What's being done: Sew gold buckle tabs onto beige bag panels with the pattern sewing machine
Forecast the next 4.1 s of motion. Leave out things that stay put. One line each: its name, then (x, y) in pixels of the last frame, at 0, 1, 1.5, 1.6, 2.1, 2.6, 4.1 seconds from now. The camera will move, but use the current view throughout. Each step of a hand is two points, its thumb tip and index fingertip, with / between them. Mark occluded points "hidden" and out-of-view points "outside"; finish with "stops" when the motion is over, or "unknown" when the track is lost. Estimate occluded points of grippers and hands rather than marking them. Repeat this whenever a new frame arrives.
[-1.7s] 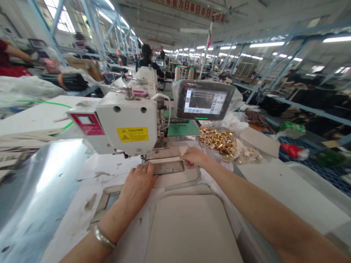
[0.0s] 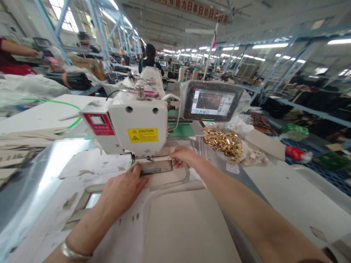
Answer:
beige bag panel with gold buckle tab: (160, 164) (177, 165) (209, 165) (240, 171) outside hidden hidden
beige bag panel: (188, 228) (213, 233) (213, 237) (214, 238) (212, 233) (199, 169) (175, 165)
left hand: (146, 176)/(141, 171) (183, 205)/(191, 209) (182, 207)/(189, 209) (181, 206)/(187, 206) (183, 197)/(182, 196) (191, 221)/(194, 213) (182, 214)/(170, 190)
right hand: (171, 158)/(172, 158) (186, 158)/(188, 158) (225, 162)/(226, 163) (263, 174)/(268, 180) (238, 204)/(229, 196) (214, 154)/(212, 155) (186, 146)/(186, 145)

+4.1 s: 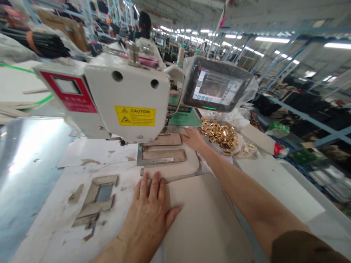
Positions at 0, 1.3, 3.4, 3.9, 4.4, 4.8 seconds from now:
gold buckle: hidden hidden (204, 154) (200, 147) (184, 155) (182, 157)
right hand: (182, 135)/(182, 134) (198, 184)/(194, 177) (207, 152)/(208, 150) (204, 147)/(204, 145) (182, 155)/(185, 156) (181, 160)/(178, 160)

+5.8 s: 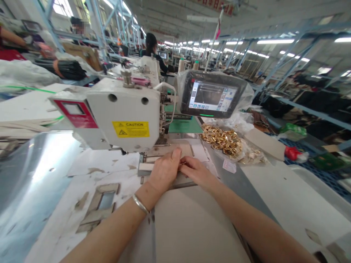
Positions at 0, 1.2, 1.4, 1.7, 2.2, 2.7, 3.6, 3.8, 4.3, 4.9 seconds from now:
beige bag panel: (167, 157) (167, 157) (167, 157) (167, 157) (167, 157) (167, 157) (167, 157) (167, 157) (174, 165) (169, 166)
gold buckle: (180, 163) (180, 154) (179, 156) (181, 157) (182, 153) (183, 154) (180, 157) (181, 156) (183, 157) (179, 157)
beige strap tab: (149, 167) (166, 157) (166, 157) (166, 158) (168, 157) (169, 157) (162, 159) (162, 158) (165, 158) (161, 158)
left hand: (176, 159)/(178, 157) (171, 173)/(164, 159) (169, 172)/(164, 159) (169, 172)/(165, 159) (169, 172)/(166, 160) (169, 172)/(165, 159) (170, 171)/(172, 160) (180, 172)/(180, 160) (160, 173)/(154, 161) (151, 173)/(144, 168)
right hand: (180, 167)/(180, 169) (178, 155)/(182, 155) (178, 157)/(182, 156) (179, 158)/(184, 160) (180, 154)/(184, 155) (178, 155)/(184, 153) (176, 159)/(185, 158) (178, 157)/(184, 158) (182, 158)/(184, 158) (179, 158)/(181, 160)

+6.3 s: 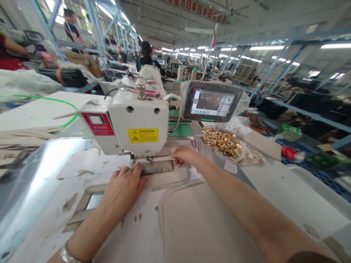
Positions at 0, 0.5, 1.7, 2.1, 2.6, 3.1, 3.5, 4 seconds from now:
beige bag panel: (160, 164) (175, 163) hidden outside hidden hidden hidden hidden
beige bag panel: (203, 225) (203, 225) (234, 240) (234, 191) (180, 165) (176, 163) (173, 167) (173, 167)
gold buckle: (173, 158) (187, 155) hidden hidden hidden hidden hidden hidden
beige strap tab: (155, 159) (169, 157) hidden hidden hidden hidden hidden hidden
left hand: (144, 177)/(142, 170) (178, 194)/(176, 195) (191, 207)/(198, 209) (207, 228)/(203, 223) (186, 218)/(178, 191) (180, 212)/(170, 189) (177, 207)/(173, 188) (175, 204)/(172, 191)
right hand: (171, 159)/(173, 158) (183, 157)/(187, 156) unknown

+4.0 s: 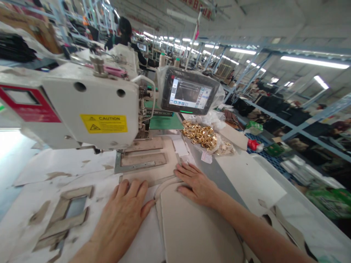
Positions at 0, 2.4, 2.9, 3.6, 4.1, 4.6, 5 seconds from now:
gold buckle: hidden (171, 163) (173, 162) (177, 161) (177, 167) (168, 163) (167, 165)
beige strap tab: hidden hidden outside (159, 167) (161, 170) (165, 168) (162, 167)
right hand: (179, 190)/(173, 173) (170, 157)/(171, 161) (169, 158)/(171, 161) (176, 164)/(171, 161) (173, 170)/(171, 169) (175, 168)/(168, 162) (166, 169)/(165, 172)

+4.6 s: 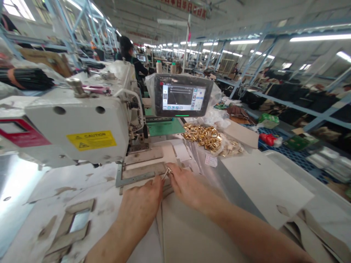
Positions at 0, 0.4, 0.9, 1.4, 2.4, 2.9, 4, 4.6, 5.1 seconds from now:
gold buckle: (167, 171) (166, 173) (160, 155) (161, 156) (164, 158) (163, 157) (164, 159) stops
beige strap tab: (163, 176) (161, 176) (150, 161) (149, 162) (150, 162) (150, 162) (149, 163) (142, 164) (147, 163)
left hand: (156, 185)/(156, 189) (156, 176)/(158, 171) (153, 181)/(146, 164) (154, 180)/(143, 164) (153, 175)/(139, 171) (153, 176)/(144, 163) (151, 177)/(144, 165) (164, 174)/(158, 164) (146, 177)/(136, 171)
right hand: (174, 176)/(166, 170) (164, 177)/(165, 180) (152, 157)/(163, 158) (152, 158)/(159, 157) (162, 158)/(166, 160) (162, 158)/(165, 160) (162, 161)/(166, 159) (164, 159)/(167, 160) (166, 160)/(167, 161)

